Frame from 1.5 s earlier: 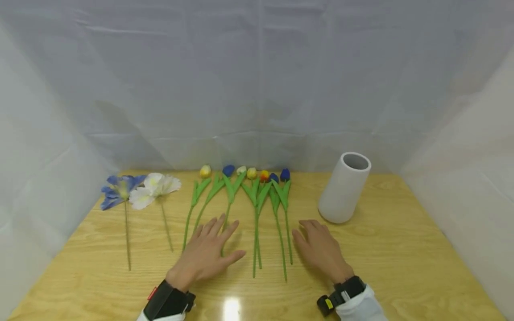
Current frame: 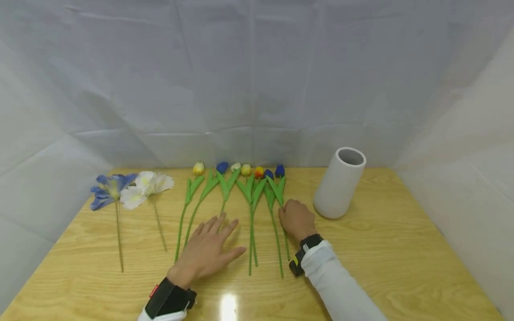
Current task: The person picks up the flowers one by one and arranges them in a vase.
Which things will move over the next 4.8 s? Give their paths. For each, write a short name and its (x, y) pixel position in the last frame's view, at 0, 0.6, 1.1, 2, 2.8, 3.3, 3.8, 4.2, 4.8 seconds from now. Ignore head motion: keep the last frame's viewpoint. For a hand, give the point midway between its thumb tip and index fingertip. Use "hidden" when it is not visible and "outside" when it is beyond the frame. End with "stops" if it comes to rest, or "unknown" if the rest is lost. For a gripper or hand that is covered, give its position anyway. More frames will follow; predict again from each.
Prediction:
blue tulip: (281, 203) (283, 205) (288, 203) (297, 191) (327, 169) (364, 148) (413, 130) (443, 120) (411, 129)
right hand: (276, 212) (279, 214) (282, 208) (287, 198) (316, 178) (347, 159) (389, 140) (415, 126) (388, 135)

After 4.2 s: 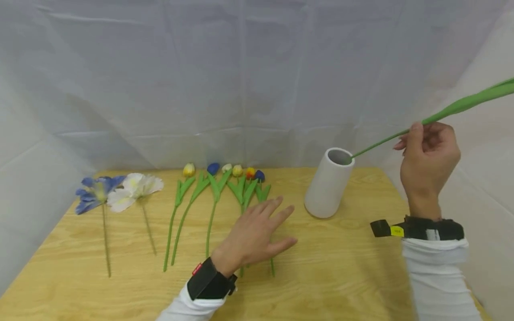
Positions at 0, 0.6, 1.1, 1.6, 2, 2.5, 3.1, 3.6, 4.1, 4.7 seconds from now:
blue tulip: (426, 121) (398, 130) (370, 140) (361, 148) (359, 150) (358, 150) (354, 155) stops
left hand: (287, 221) (286, 224) (282, 226) stops
right hand: (400, 127) (375, 136) (354, 148) (347, 156) (345, 159) (343, 160) (343, 163) (341, 174) (315, 195) (287, 210)

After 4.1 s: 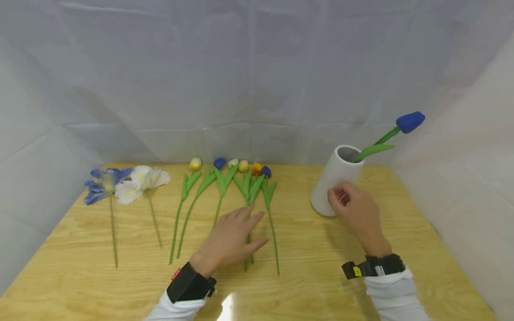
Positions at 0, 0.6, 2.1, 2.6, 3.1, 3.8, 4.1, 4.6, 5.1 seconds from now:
blue tulip: (268, 206) (268, 206) (268, 206) (268, 206) (267, 205) (270, 205) (274, 203) (286, 193) (296, 184)
left hand: (259, 223) (239, 221) (231, 213) (232, 214) (232, 215) (232, 216) (232, 216) (236, 217) (244, 217)
right hand: (323, 193) (293, 208) (269, 210) (263, 210) (266, 214) (268, 215) (270, 212) (279, 198) (288, 191)

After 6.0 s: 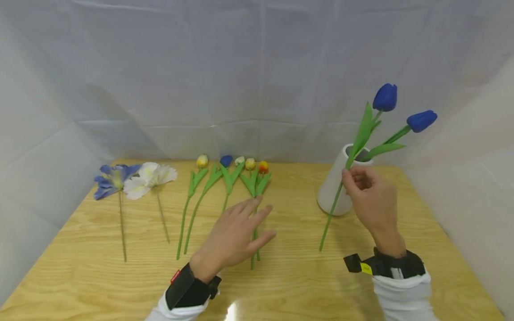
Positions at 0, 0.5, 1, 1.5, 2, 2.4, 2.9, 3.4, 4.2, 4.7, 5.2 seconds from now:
blue tulip: (349, 162) (404, 144) (440, 136) (484, 119) (470, 114) (468, 116) (418, 133) (385, 146) (369, 155) stops
left hand: (266, 218) (272, 216) (278, 211) unknown
right hand: (337, 174) (383, 158) (415, 145) (456, 122) (442, 118) (441, 121) (398, 140) (368, 154) (357, 167) (338, 185) (301, 200)

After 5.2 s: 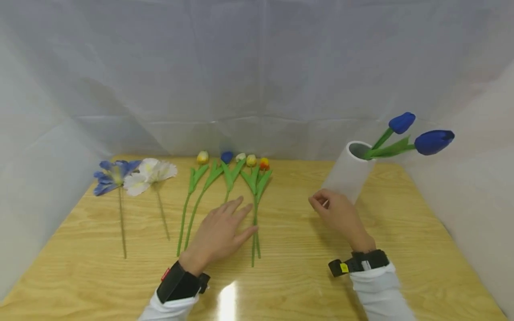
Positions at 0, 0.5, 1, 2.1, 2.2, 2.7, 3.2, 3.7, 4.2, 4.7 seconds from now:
yellow-orange tulip: (258, 201) (258, 201) (258, 201) (258, 201) (258, 201) (258, 201) (245, 199) (247, 199) (253, 195) (263, 182)
left hand: (248, 214) (238, 213) (233, 213) unknown
right hand: (302, 199) (284, 204) (273, 207) (259, 206) (258, 206) (253, 207) (255, 210) (255, 209) (259, 208) (267, 191)

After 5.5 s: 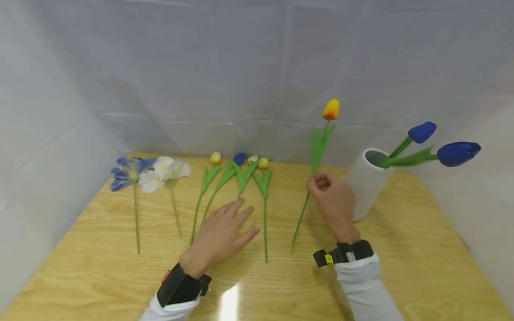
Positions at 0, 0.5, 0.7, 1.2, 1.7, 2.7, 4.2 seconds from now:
yellow-orange tulip: (314, 172) (354, 157) (370, 154) (406, 153) (466, 148) (468, 139) (395, 163)
left hand: (249, 217) (261, 216) (264, 216) (269, 217) (270, 219) (266, 221) (262, 225)
right hand: (304, 181) (341, 167) (355, 165) (390, 161) (437, 152) (439, 141) (379, 170)

